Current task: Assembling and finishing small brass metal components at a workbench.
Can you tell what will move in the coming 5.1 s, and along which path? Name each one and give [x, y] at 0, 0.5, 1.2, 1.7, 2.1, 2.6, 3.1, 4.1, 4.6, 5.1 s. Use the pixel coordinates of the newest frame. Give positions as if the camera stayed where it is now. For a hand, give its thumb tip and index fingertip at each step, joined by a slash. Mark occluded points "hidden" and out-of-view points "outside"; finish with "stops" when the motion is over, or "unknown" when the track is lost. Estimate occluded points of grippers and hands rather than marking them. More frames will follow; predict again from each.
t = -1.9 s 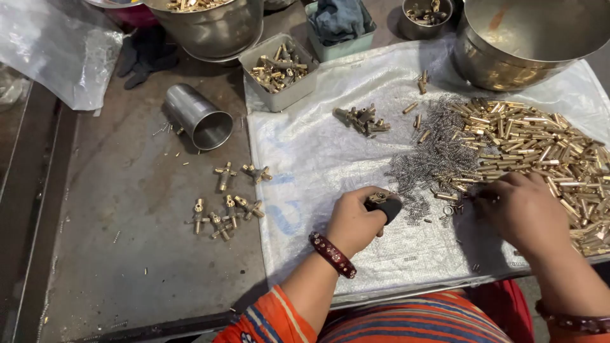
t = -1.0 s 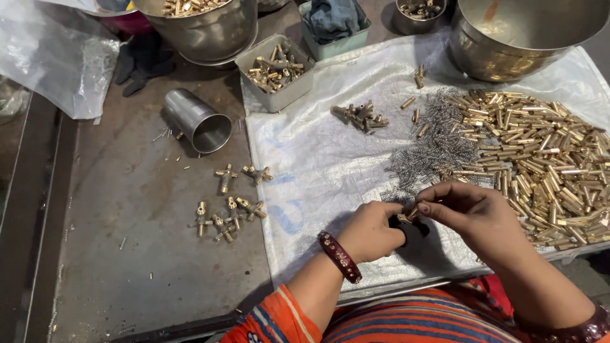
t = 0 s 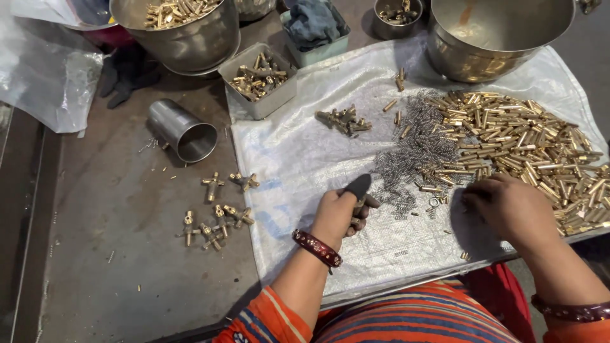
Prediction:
bunch of brass valve bodies: [359, 210] [359, 213] [365, 221] [364, 212] [345, 178] [357, 185] [363, 196] [373, 194] [379, 207] [374, 229]
small brass stem: hidden hidden hidden hidden hidden hidden hidden [385, 176] [388, 199] hidden
left hand: [363, 181]/[373, 207] [357, 179]/[370, 202] [367, 180]/[376, 205] [363, 179]/[376, 199] [360, 173]/[363, 169] [376, 185]/[376, 181] [377, 200]/[382, 189] [377, 209]/[382, 208] [379, 220]/[391, 205] [388, 199]/[396, 211]
right hand: [470, 197]/[470, 187] [397, 195]/[389, 182] [378, 209]/[379, 200] [364, 131]/[361, 112] [389, 125]/[388, 119] [407, 100]/[414, 91] [379, 190]/[376, 182] [393, 174]/[386, 163] [398, 197]/[392, 188] [400, 206]/[392, 185]

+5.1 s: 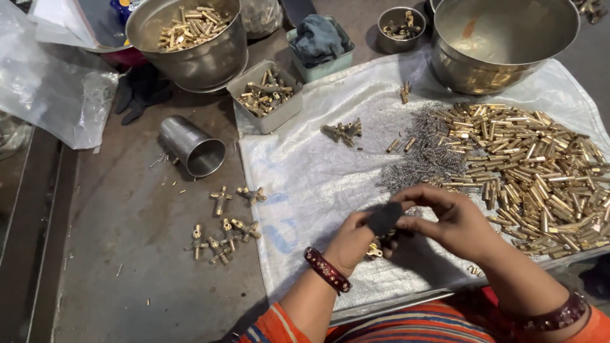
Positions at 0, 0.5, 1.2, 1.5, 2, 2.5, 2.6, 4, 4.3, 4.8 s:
bunch of brass valve bodies: [377, 246] [359, 223] [361, 225] [366, 234] [370, 242] [368, 228] [359, 222] hidden hidden hidden
bunch of brass valve bodies: hidden hidden hidden hidden hidden hidden hidden [387, 252] [383, 250] [389, 220]
left hand: [391, 216]/[400, 227] [364, 191]/[376, 215] [366, 193]/[379, 214] [367, 193]/[378, 218] [376, 209]/[388, 220] [367, 193]/[384, 216] [356, 200]/[368, 202] [401, 261]/[404, 248] [400, 259]/[406, 244] [394, 230]/[400, 211]
right hand: [403, 223]/[395, 202] [483, 208]/[477, 194] [468, 200]/[471, 189] [397, 224]/[393, 211] [387, 225]/[391, 216] [401, 234]/[399, 221] [402, 234]/[400, 223] [472, 220]/[464, 204] [447, 210]/[441, 197] [442, 211]/[443, 197]

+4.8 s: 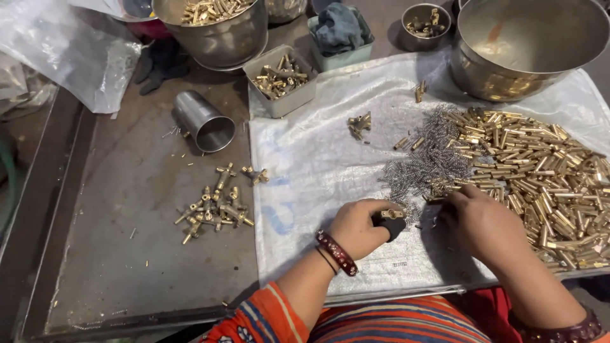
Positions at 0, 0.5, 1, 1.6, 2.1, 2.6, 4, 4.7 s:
bunch of brass valve bodies: [390, 215] [393, 220] [384, 207] [382, 205] [385, 206] [384, 206] [407, 228] [389, 247]
left hand: [393, 226]/[403, 208] [400, 236]/[408, 218] [385, 229]/[407, 208] [392, 218]/[405, 205] [383, 226]/[407, 207] [392, 221]/[407, 208] [394, 248]/[411, 233] [405, 230]/[404, 243]
right hand: [446, 214]/[448, 200] [408, 220]/[410, 212] [443, 198]/[445, 185] [451, 218]/[448, 204] [477, 210]/[478, 191] [453, 202]/[455, 191] [428, 211]/[421, 211] [409, 246]/[406, 226]

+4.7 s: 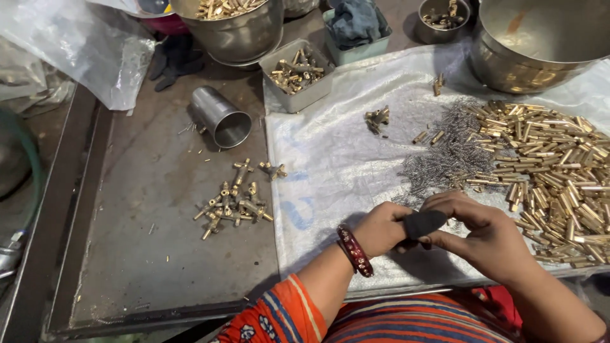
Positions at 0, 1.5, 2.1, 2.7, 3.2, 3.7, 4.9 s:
bunch of brass valve bodies: [408, 242] [391, 209] [393, 215] [386, 203] [324, 163] [323, 195] [395, 201]
left hand: [424, 225]/[423, 237] [381, 178]/[396, 202] [393, 186]/[406, 210] [381, 188]/[393, 184] [324, 163]/[333, 158] [333, 216]/[338, 187] [396, 224]/[418, 202]
right hand: [430, 240]/[427, 220] [413, 212]/[411, 198] [410, 211]/[410, 204] [391, 136]/[389, 124] [443, 205]/[440, 192] [436, 281]/[426, 259] [524, 188]/[525, 180]

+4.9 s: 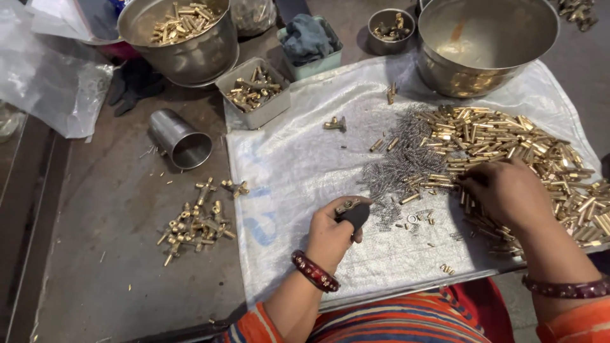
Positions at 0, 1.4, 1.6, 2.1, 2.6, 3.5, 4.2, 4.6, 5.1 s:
bunch of brass valve bodies: [347, 206] [379, 234] [381, 239] [376, 258] [361, 233] [361, 239] [317, 217] hidden hidden
brass valve body: [335, 124] [335, 124] [335, 124] [335, 124] [335, 124] [335, 124] [335, 124] [323, 131] [317, 201]
left hand: [350, 227]/[369, 205] [376, 254]/[394, 238] [381, 259]/[395, 251] [390, 249]/[394, 257] [370, 212]/[380, 231] [353, 216]/[364, 226] [311, 187]/[320, 196] [325, 218]/[339, 210] [331, 204]/[313, 185]
right hand: [467, 182]/[468, 175] [395, 228]/[394, 220] [397, 232]/[392, 223] [394, 233]/[392, 224] [426, 237]/[419, 222] [374, 239]/[373, 227] [344, 206]/[347, 199] [327, 150]/[318, 124] [314, 207]/[310, 191]

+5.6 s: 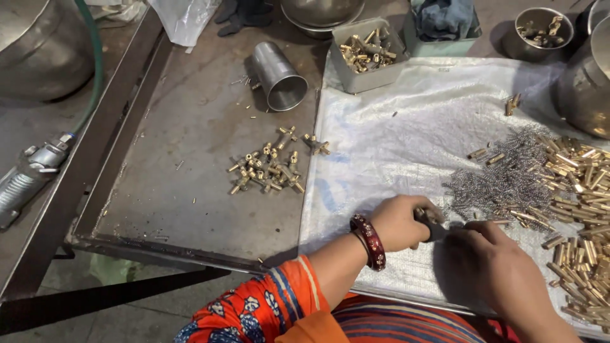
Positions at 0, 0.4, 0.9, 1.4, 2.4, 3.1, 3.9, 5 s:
brass valve body: [424, 215] [427, 223] [433, 218] [433, 219] [441, 231] [427, 208] [434, 221] [436, 224]
left hand: [428, 229]/[440, 218] [430, 236]/[434, 224] [431, 234]/[451, 228] [431, 239]/[450, 230] [436, 244]/[449, 226] [442, 225]/[449, 218] [430, 240]/[454, 235] [436, 243]/[456, 237]
right hand: [452, 251]/[453, 235] [456, 247]/[462, 237] [465, 244]/[470, 236] [468, 241]/[462, 221] [471, 238]/[468, 225] [558, 220]/[565, 211] [544, 227]/[538, 201] [565, 205]/[546, 196]

